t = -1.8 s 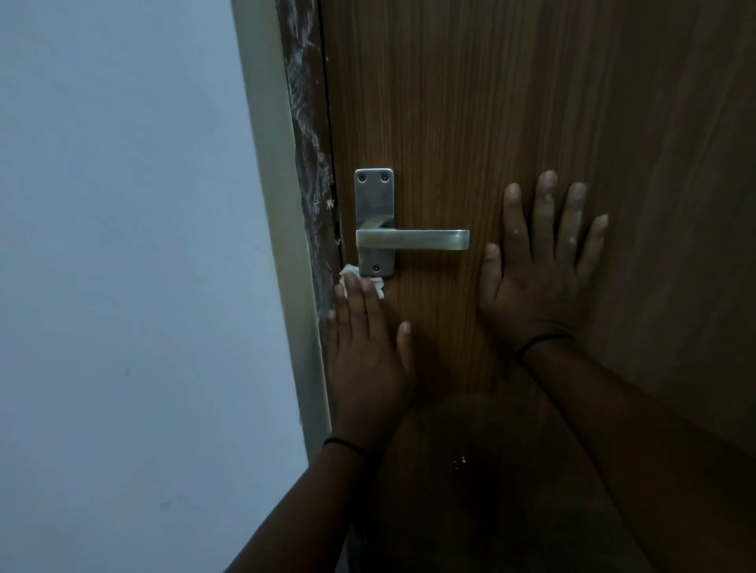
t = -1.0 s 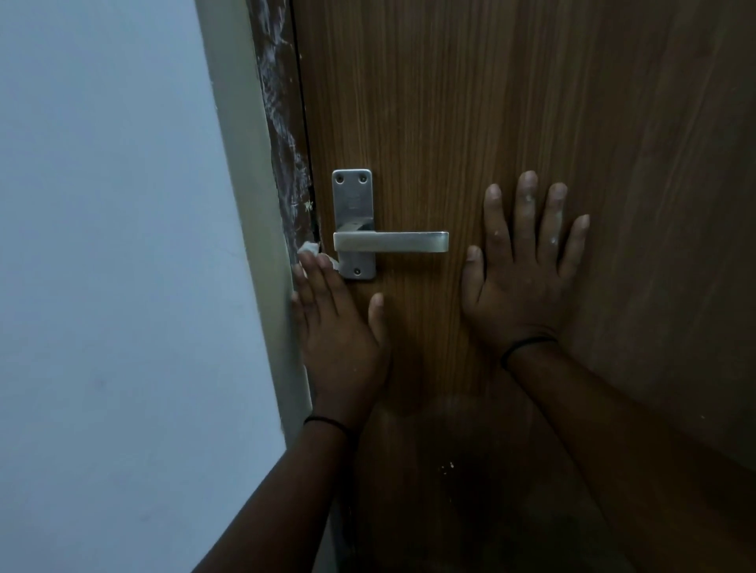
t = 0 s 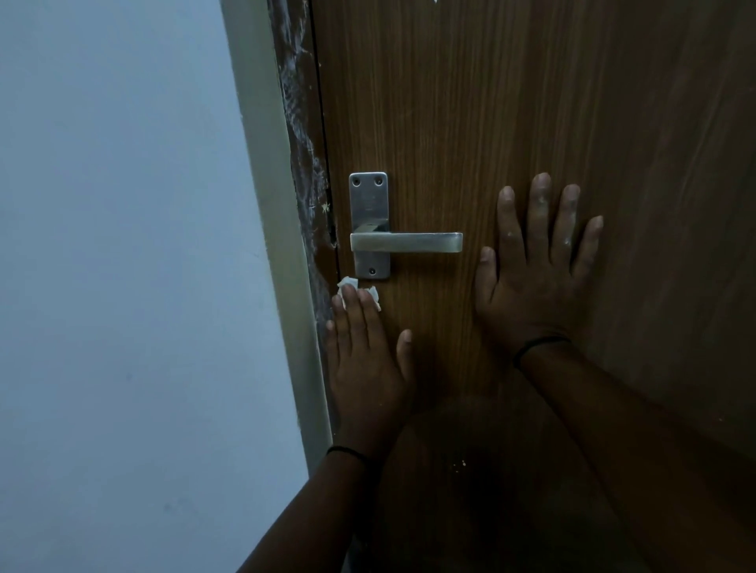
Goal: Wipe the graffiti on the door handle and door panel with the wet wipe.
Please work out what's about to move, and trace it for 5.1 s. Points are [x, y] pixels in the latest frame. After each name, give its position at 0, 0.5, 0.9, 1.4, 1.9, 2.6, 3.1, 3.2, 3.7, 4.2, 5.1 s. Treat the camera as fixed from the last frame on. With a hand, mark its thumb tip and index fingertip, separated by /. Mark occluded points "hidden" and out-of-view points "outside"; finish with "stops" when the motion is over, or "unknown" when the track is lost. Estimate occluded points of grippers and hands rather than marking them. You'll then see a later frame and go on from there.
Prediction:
white wet wipe: [357, 293] [358, 347] [335, 344] [350, 357] [369, 365] [356, 376] [318, 330] [319, 334] [319, 325] [310, 329] [306, 292]
left hand: [403, 328]/[360, 289] [401, 381]/[359, 346] [377, 365]/[335, 342] [357, 381]/[352, 366] [359, 363]/[361, 355] [308, 382]/[330, 369] [368, 411]/[323, 364] [365, 411]/[322, 363] [372, 414]/[318, 366] [373, 431]/[328, 382] [368, 370]/[323, 327]
right hand: [490, 245]/[517, 189] [492, 247]/[522, 191] [492, 246]/[520, 190] [491, 259]/[517, 199] [395, 380]/[382, 349] [361, 382]/[348, 366] [328, 332]/[324, 329] [329, 342]/[327, 340] [337, 322]/[342, 326] [321, 328]/[329, 338] [318, 311]/[322, 308]

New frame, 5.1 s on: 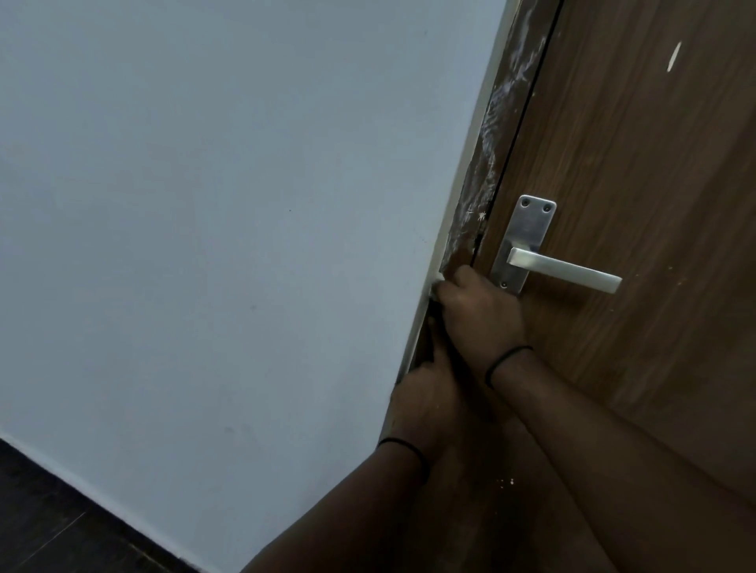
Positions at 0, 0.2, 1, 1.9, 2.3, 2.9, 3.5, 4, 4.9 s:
white wet wipe: [436, 282] [452, 259] [445, 246] [480, 170] [469, 175] [499, 112] [501, 96] [512, 45] [488, 120]
left hand: [470, 367]/[431, 317] [468, 359]/[427, 303] [464, 347]/[430, 291] [477, 320]/[445, 248] [463, 313]/[443, 247] [463, 302]/[441, 243] [482, 253]/[462, 179] [473, 225]/[465, 181] [486, 223]/[481, 197]
right hand: [442, 301]/[446, 300] [466, 270]/[465, 266] [461, 253]/[466, 258] [507, 158]/[498, 168] [487, 170]/[484, 179] [513, 114]/[503, 123] [527, 108]/[507, 116] [524, 67]/[511, 78] [497, 134]/[501, 138]

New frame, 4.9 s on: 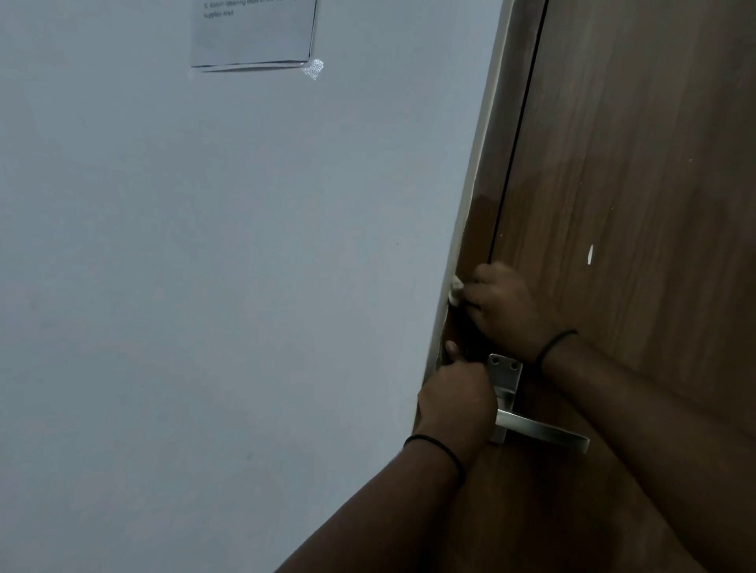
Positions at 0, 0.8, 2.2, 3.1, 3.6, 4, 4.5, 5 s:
white wet wipe: [455, 291] [596, 372] [470, 417] [530, 452] [539, 440] [555, 418] [530, 426] [487, 378]
left hand: [464, 376]/[458, 348] [461, 383]/[450, 343] [457, 412]/[470, 402] [478, 410]/[503, 420] [480, 405]/[484, 394] [479, 409]/[501, 416] [451, 404]/[475, 418] [463, 398]/[472, 391]
right hand: [464, 302]/[467, 306] [590, 372]/[592, 373] [482, 409]/[476, 412] [542, 462]/[527, 451] [544, 447]/[534, 432] [558, 427]/[550, 410] [563, 461]/[534, 426] [500, 379]/[487, 376]

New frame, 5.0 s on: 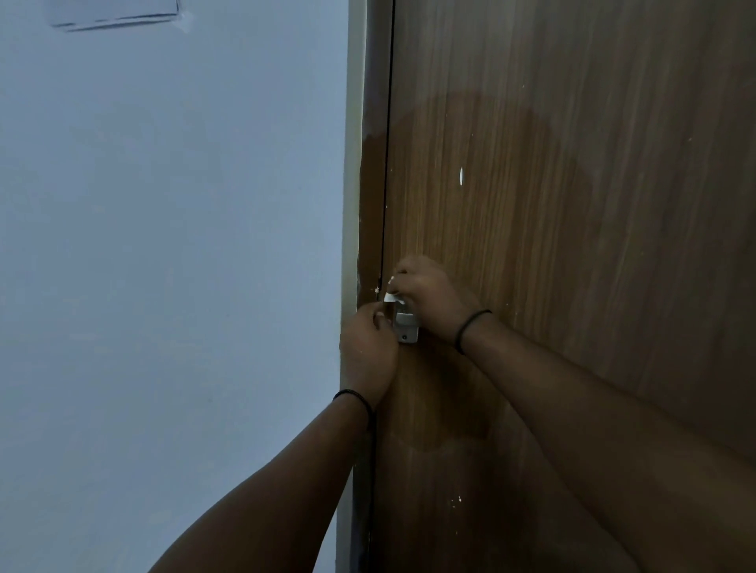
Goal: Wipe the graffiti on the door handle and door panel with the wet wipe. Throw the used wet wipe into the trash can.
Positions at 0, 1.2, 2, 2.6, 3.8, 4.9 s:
white wet wipe: [391, 292] [564, 355] [498, 366] [591, 401] outside hidden
left hand: [376, 312]/[385, 307] [446, 312]/[440, 292] [448, 346]/[447, 342] [590, 390]/[597, 377] outside unknown
right hand: [401, 290]/[392, 290] [544, 401]/[558, 364] [504, 371]/[497, 360] [624, 408]/[609, 398] outside unknown

